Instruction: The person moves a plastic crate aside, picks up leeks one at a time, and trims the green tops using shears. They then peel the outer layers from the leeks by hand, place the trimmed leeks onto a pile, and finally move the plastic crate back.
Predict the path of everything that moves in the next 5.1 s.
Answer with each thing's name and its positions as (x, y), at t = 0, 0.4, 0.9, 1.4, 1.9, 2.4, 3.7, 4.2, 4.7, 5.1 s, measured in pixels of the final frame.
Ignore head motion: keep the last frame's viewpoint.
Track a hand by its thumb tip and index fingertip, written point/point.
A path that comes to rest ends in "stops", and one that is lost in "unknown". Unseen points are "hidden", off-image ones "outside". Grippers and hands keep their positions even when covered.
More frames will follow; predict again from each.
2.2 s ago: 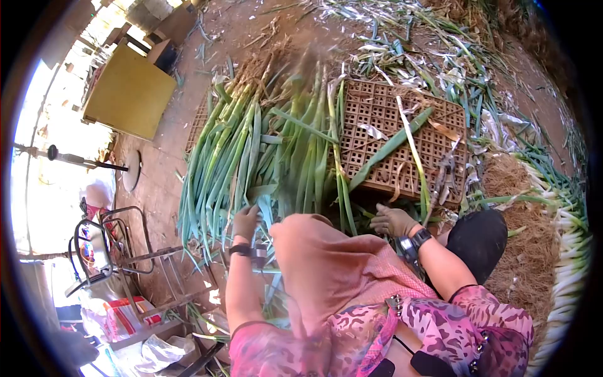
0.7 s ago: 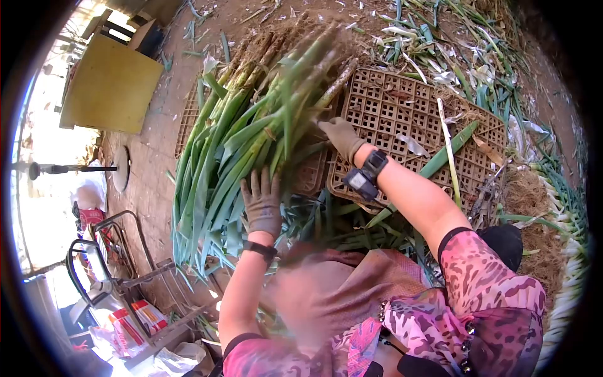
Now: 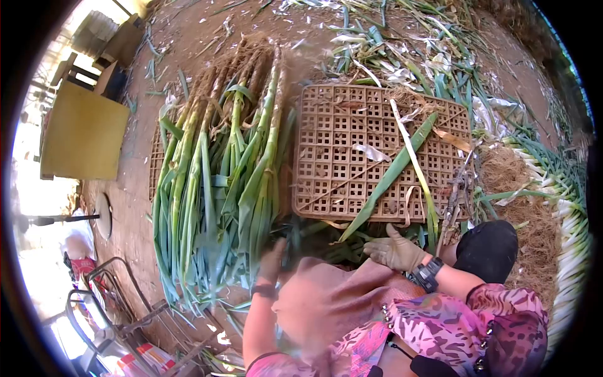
brown plastic lattice crate: (382, 154) (381, 158) (379, 158) (378, 159) (373, 163) (374, 124) (365, 55) (395, 101) (385, 92) (385, 92)
brown plastic lattice crate: (219, 170) (219, 170) (219, 170) (219, 170) (219, 170) (219, 170) (219, 170) (219, 170) (229, 161) (228, 162)
left hand: (284, 240)/(285, 245) (261, 223)/(255, 219) (251, 215)/(242, 210) (260, 215)/(249, 203) (305, 193)/(318, 199) (320, 151)/(322, 147) (355, 100)/(340, 86) (320, 174)/(315, 157) (238, 254)/(242, 251) (238, 232)/(229, 227)
right hand: (388, 226)/(370, 240) (391, 201)/(381, 200) (387, 208)/(380, 203) (394, 204)/(383, 200) (405, 207)/(398, 200) (415, 161)/(409, 157) (417, 68)/(414, 72) (431, 139)/(427, 143) (264, 168)/(276, 155) (262, 169)/(277, 154)

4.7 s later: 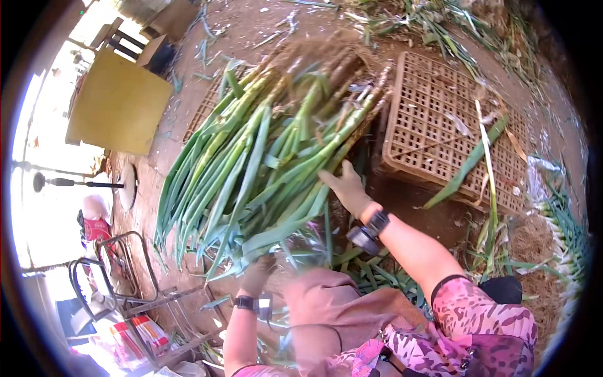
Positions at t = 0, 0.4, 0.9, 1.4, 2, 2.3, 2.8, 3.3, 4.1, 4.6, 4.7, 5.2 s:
brown plastic lattice crate: (450, 132) (450, 132) (450, 132) (450, 132) (450, 132) (450, 132) (450, 132) (450, 132) (435, 84) (454, 87) (446, 91) (435, 85)
brown plastic lattice crate: (278, 156) (272, 156) (268, 145) (269, 130) (273, 124) (286, 99) (302, 80) (301, 79) (300, 70) (303, 80) (288, 87) (294, 72)
bundle of untrimmed leeks: (264, 160) (262, 160) (263, 148) (253, 133) (264, 126) (268, 109) (268, 80) (271, 75) (280, 65) (290, 52) (274, 57) (292, 59)
left hand: (264, 253)/(268, 251) (269, 230)/(261, 222) (256, 212)/(249, 206) (247, 201)/(240, 196) (264, 174)/(257, 172) (279, 131)/(271, 130) (290, 87)/(281, 84) (313, 124)/(310, 122) (325, 87)/(323, 83) (329, 97)/(332, 78) (319, 106)/(322, 87) (328, 81)/(331, 80)
right hand: (322, 176)/(335, 166) (316, 175)/(333, 163) (308, 174)/(313, 164) (296, 157)/(299, 150) (313, 135)/(312, 132) (327, 99)/(325, 102) (336, 66)/(336, 67) (335, 73)/(339, 77) (495, 115)/(499, 112) (501, 108)/(513, 112) (497, 117)/(511, 116) (498, 122)/(505, 129)

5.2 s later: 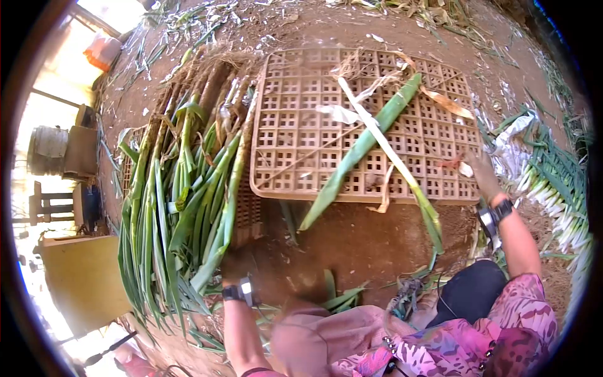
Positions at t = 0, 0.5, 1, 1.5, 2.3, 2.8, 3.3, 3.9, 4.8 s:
brown plastic lattice crate: (363, 127) (344, 108) (354, 106) (351, 105) (352, 103) (346, 111) (344, 120) (342, 103) (342, 103)
brown plastic lattice crate: (198, 188) (208, 163) (198, 163) (209, 167) stops
bundle of untrimmed leeks: (184, 193) (190, 188) (184, 189) (179, 193) (174, 196) (179, 180) stops
left hand: (229, 236)/(233, 221) (247, 198)/(244, 188) (239, 187)/(251, 191) (225, 183)/(196, 164) (248, 172)/(221, 155) (272, 180)/(251, 188) (330, 277)/(321, 264) (334, 317)/(328, 304) (350, 179)/(334, 144)
right hand: (468, 154)/(475, 145) (460, 119)/(467, 115) (464, 115)/(467, 112) (462, 111)/(465, 108) (462, 111)/(464, 108) (453, 113)/(458, 111) (452, 124)/(462, 114) (470, 275)/(471, 277) (504, 198)/(503, 206)

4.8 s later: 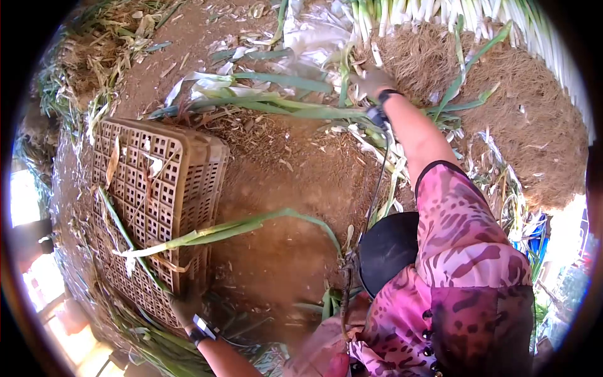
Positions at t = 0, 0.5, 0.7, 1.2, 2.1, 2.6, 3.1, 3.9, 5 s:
handful of leek leaves and peelings: (287, 102) (280, 116) (276, 107) (174, 94) (207, 103) (207, 103) (207, 103) (207, 103) hidden
left hand: (193, 283)/(164, 276) (196, 283)/(173, 278) (191, 285)/(171, 278) (165, 287)/(181, 279) outside unknown
right hand: (347, 75)/(364, 77) (337, 155)/(339, 141) (340, 147)/(340, 140) (143, 145)/(147, 116) unknown

